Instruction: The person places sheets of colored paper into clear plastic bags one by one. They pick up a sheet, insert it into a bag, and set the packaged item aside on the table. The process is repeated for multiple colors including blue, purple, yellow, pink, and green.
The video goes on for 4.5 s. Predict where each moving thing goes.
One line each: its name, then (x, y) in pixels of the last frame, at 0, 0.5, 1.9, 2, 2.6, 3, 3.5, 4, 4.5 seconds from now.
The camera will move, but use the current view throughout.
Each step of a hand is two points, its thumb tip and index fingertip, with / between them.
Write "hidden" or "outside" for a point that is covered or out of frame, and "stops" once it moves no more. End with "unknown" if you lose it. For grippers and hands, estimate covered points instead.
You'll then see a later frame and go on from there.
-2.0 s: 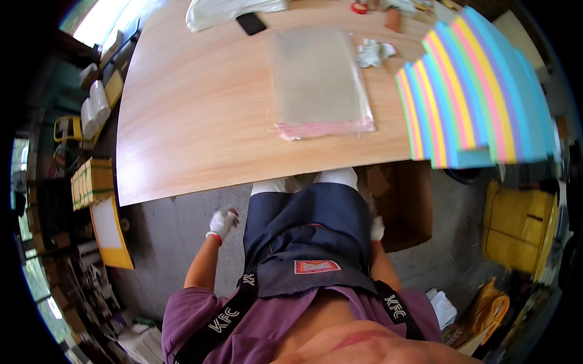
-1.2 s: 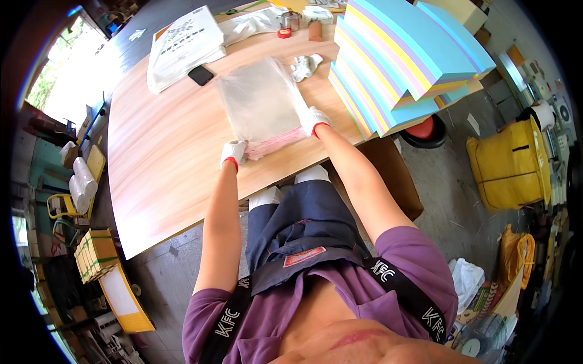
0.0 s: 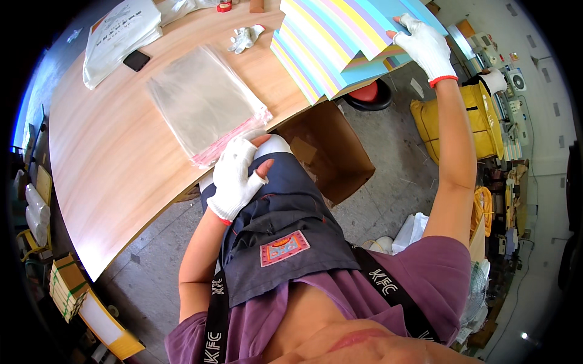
bundle of blue paper: (383, 11) (400, 19) hidden hidden hidden (424, 37) (415, 23) outside (321, 88)
left hand: (268, 163)/(264, 139) (276, 170)/(275, 150) (301, 156)/(301, 132) (306, 147)/(306, 121) (366, 33)/(364, 11) (384, 23)/(387, 17) (365, 35)/(371, 16) (223, 144)/(218, 133) (204, 137)/(204, 133)
right hand: (391, 32)/(392, 24) (394, 40)/(392, 27) (398, 34)/(400, 34) (400, 35)/(401, 35) (397, 32)/(404, 33) (406, 22)/(413, 24) (411, 17)/(397, 5) (422, 5)/(415, 3) (405, 95)/(385, 87)

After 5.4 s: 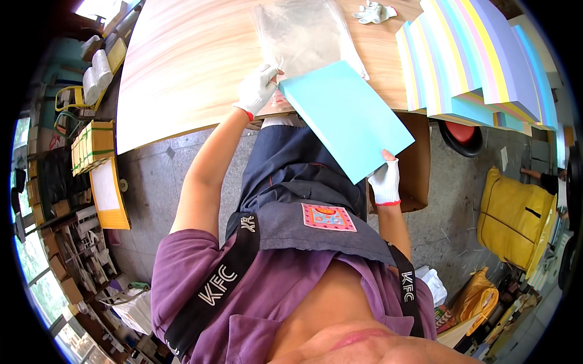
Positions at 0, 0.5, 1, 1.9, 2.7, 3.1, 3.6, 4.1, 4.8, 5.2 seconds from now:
bundle of blue paper: (346, 116) (349, 115) (343, 110) (319, 66) stops
clear plastic bag: (301, 44) (308, 44) (309, 51) (319, 73) (320, 74) (317, 75) (321, 69) (321, 74) stops
left hand: (273, 80)/(281, 74) (287, 103)/(291, 86) (333, 109)/(334, 106) (293, 133)/(302, 132) (276, 136)/(280, 137) (281, 135)/(283, 140) (284, 137)/(290, 141) (279, 138)/(281, 132) (279, 134)/(289, 128) (289, 132)/(289, 128)
right hand: (385, 150)/(377, 141) (382, 150)/(375, 138) (368, 149)/(367, 138) (380, 138)/(371, 136) (349, 186)/(348, 188) (332, 138)/(329, 134) (298, 144)/(297, 140) (424, 186)/(425, 187) (362, 121)/(358, 116) (364, 120)/(362, 114)

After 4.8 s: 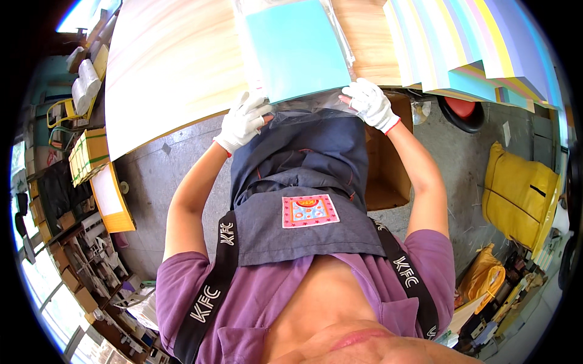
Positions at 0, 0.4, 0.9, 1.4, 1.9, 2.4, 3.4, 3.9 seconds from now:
bundle of blue paper: (297, 48) (297, 51) (301, 61) (302, 77) (304, 76) (302, 74) (165, 97) (159, 99)
clear plastic bag: (298, 55) (298, 58) (301, 66) (302, 77) (304, 76) (302, 74) (164, 98) (159, 99)
left hand: (262, 123)/(271, 116) (271, 120)/(271, 117) (262, 128)/(264, 123) (257, 115)/(262, 126) (259, 113)/(266, 114) (271, 111)/(277, 111) (152, 136)/(156, 133) (156, 124)/(137, 115)
right hand: (349, 102)/(344, 97) (351, 101)/(348, 95) (351, 118)/(349, 114) (351, 102)/(355, 111) (353, 99)/(348, 102) (347, 91)/(346, 93) (278, 99)/(277, 82) (258, 75)/(260, 73)

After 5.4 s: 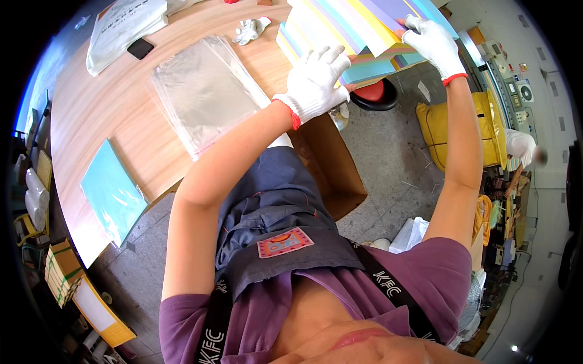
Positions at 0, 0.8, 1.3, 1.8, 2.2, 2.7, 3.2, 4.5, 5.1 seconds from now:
bundle of purple paper: (394, 11) (396, 25) (419, 23) (403, 14) (424, 1) (279, 126) (261, 138) (236, 127) (218, 108)
clear plastic bag: hidden hidden hidden hidden hidden (183, 69) (200, 88) (223, 110) (222, 110)
left hand: (350, 86)/(354, 58) (363, 61)/(365, 32) (376, 24)/(375, 13) (349, 83)/(356, 51) (211, 141)/(208, 131) (189, 129)/(190, 127) (188, 141)/(191, 128) (254, 174)/(257, 169) (225, 179)/(228, 180)
right hand: (394, 34)/(397, 22) (398, 39)/(400, 31) (437, 18)/(433, 31) (425, 22)/(420, 19) (431, 13)/(419, 10) (369, 122)/(351, 115) (316, 140)/(303, 137) (265, 155)/(259, 152) (243, 169)/(238, 173)

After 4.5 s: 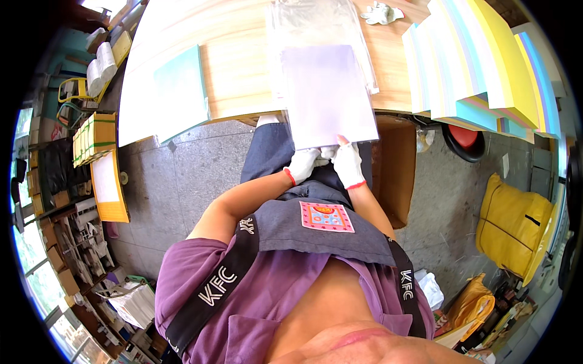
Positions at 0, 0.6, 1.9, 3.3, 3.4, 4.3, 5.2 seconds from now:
bundle of purple paper: (328, 96) (321, 69) (321, 69) (318, 87) (318, 87) (319, 85) (177, 93)
clear plastic bag: (322, 73) (322, 72) (320, 85) (317, 91) (317, 91) (319, 85) (178, 93)
clear plastic bag: hidden hidden hidden hidden hidden (320, 145) (319, 128)
left hand: (322, 146)/(326, 144) (292, 136)/(295, 139) (269, 138)/(271, 124) (270, 117)/(275, 123) (271, 117)/(276, 121) (285, 110)/(288, 112) (153, 129)/(152, 125)
right hand: (341, 135)/(336, 129) (314, 136)/(307, 138) (400, 199)/(404, 199) (360, 116)/(361, 121) (360, 115)/(361, 121) (362, 113)/(366, 106) (202, 105)/(213, 107)

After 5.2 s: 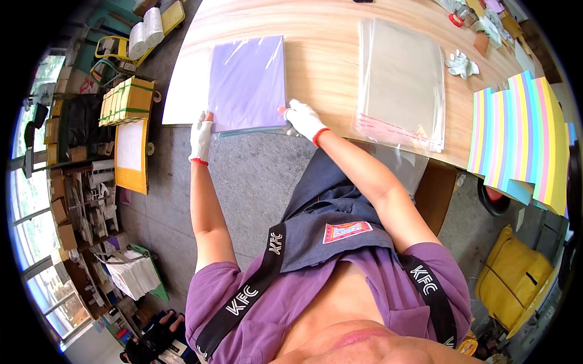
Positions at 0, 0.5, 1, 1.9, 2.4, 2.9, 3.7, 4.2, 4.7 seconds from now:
bundle of yellow paper: (556, 146) (556, 146) (556, 146) (553, 170) (552, 182) (549, 161) (548, 154) (554, 143) (415, 167)
clear plastic bag: (394, 168) (384, 170) (395, 90) (414, 95) hidden hidden hidden (418, 90) (411, 77)
left hand: (212, 116)/(209, 110) (311, 118)/(311, 94) (394, 101)/(399, 82) (426, 153)/(439, 137) (434, 161)/(447, 147) (535, 186)/(551, 175) (530, 186)/(546, 174) (385, 128)/(386, 108) (366, 107)/(369, 100)
right hand: (280, 109)/(288, 113) (377, 154)/(369, 151) (552, 200)/(558, 190) (543, 197)/(548, 190) (547, 199)/(551, 194) (548, 193)/(553, 190) (571, 192)/(565, 174) (568, 197)/(567, 187) (477, 209)/(467, 193)

